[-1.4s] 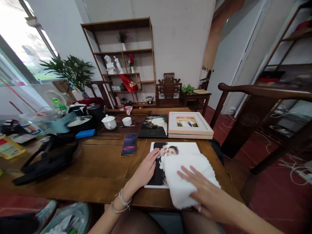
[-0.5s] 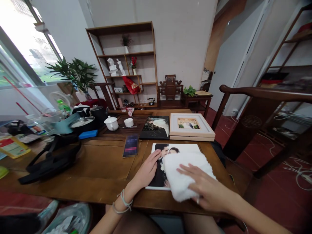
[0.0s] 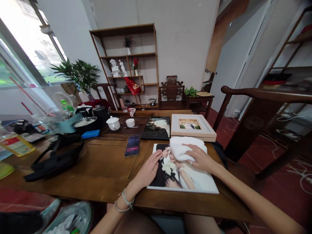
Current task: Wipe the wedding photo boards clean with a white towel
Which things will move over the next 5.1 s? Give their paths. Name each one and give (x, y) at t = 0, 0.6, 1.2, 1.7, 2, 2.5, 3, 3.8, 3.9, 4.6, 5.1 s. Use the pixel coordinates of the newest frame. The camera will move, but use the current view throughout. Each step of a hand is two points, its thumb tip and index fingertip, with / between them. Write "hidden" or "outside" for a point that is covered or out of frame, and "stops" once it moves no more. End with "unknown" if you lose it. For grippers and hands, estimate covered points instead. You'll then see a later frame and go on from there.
white towel: (187, 149) (181, 181) (182, 150) (183, 157) (174, 144) (180, 148) (184, 148) (182, 158) (182, 152) (183, 167) (183, 174)
right hand: (189, 160)/(183, 158) (185, 207)/(177, 201) (182, 161)/(177, 160) (185, 169)/(181, 169) (171, 144)/(166, 145) (181, 151)/(175, 152) (185, 155)/(176, 156) (185, 177)/(177, 171) (181, 169)/(175, 164) (181, 187)/(177, 182) (182, 198)/(175, 193)

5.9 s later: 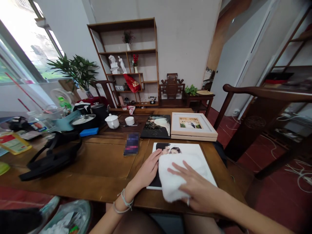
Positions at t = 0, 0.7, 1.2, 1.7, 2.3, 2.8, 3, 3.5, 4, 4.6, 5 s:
white towel: (182, 175) (195, 152) (188, 179) (193, 147) (185, 158) (186, 165) (182, 182) (184, 149) (184, 164) (188, 186) (184, 146)
right hand: (185, 199)/(176, 195) (191, 165)/(187, 163) (196, 203)/(181, 197) (190, 156)/(187, 154) (188, 173)/(183, 172) (184, 187)/(180, 184) (189, 210)/(178, 201) (180, 164)/(175, 160) (182, 184)/(176, 179) (193, 214)/(184, 208) (183, 157)/(178, 154)

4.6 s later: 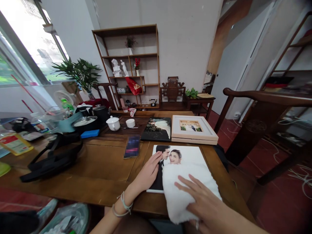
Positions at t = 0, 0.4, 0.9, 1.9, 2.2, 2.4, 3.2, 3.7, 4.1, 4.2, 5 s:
white towel: (189, 190) (184, 150) (188, 187) (183, 179) (184, 151) (182, 161) (195, 155) (190, 162) (192, 169) (188, 180) (184, 186)
right hand: (194, 220)/(185, 214) (183, 160)/(179, 158) (200, 213)/(184, 207) (191, 202)/(181, 198) (180, 162)/(176, 160) (179, 179)/(174, 174) (192, 169)/(187, 167) (192, 178)/(187, 175) (194, 189)/(188, 185) (195, 204)/(184, 198) (194, 215)/(186, 210)

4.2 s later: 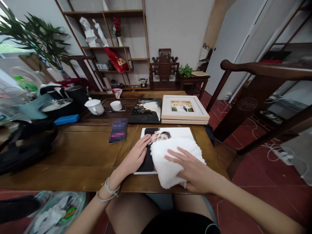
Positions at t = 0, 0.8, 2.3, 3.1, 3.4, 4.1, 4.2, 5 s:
white towel: (175, 161) (171, 166) (174, 159) (172, 161) (186, 134) (176, 149) (177, 143) (187, 152)
right hand: (181, 181)/(171, 177) (179, 191)/(173, 188) (175, 181)/(170, 177) (176, 182)/(168, 180) (184, 145)/(182, 143) (176, 169)/(171, 166) (173, 158)/(168, 153) (190, 169)/(185, 166)

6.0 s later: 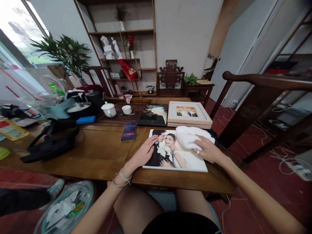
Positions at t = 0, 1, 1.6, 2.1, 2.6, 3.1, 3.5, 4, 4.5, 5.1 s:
white towel: (194, 138) (193, 143) (188, 134) (177, 147) (161, 131) (196, 138) (176, 136) (177, 142) (174, 157) (179, 135)
right hand: (193, 148)/(190, 147) (189, 157)/(186, 155) (183, 144)/(180, 142) (177, 161)/(173, 158) (157, 131)/(156, 133) (193, 139)/(188, 137) (170, 149)/(165, 145) (170, 157)/(166, 150) (170, 176)/(165, 172) (173, 148)/(168, 143)

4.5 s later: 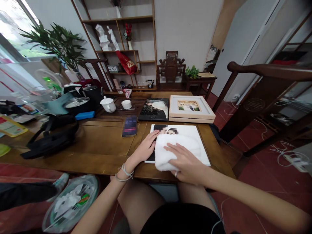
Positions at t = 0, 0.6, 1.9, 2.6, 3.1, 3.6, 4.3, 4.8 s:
white towel: (176, 151) (181, 130) (187, 129) (181, 139) (187, 155) (164, 128) (177, 156) (178, 155)
left hand: (157, 141)/(162, 134) (156, 141)/(162, 134) (156, 141)/(162, 133) (156, 141)/(162, 134) (156, 141)/(162, 133) (146, 131)/(145, 122) (139, 129)/(144, 129) (133, 132)/(146, 130)
right hand: (173, 171)/(168, 166) (175, 143)/(170, 138) (184, 137)/(180, 135) (180, 150)/(174, 148) (189, 174)/(184, 174) (160, 139)/(156, 137) (179, 169)/(166, 161) (181, 170)/(172, 156)

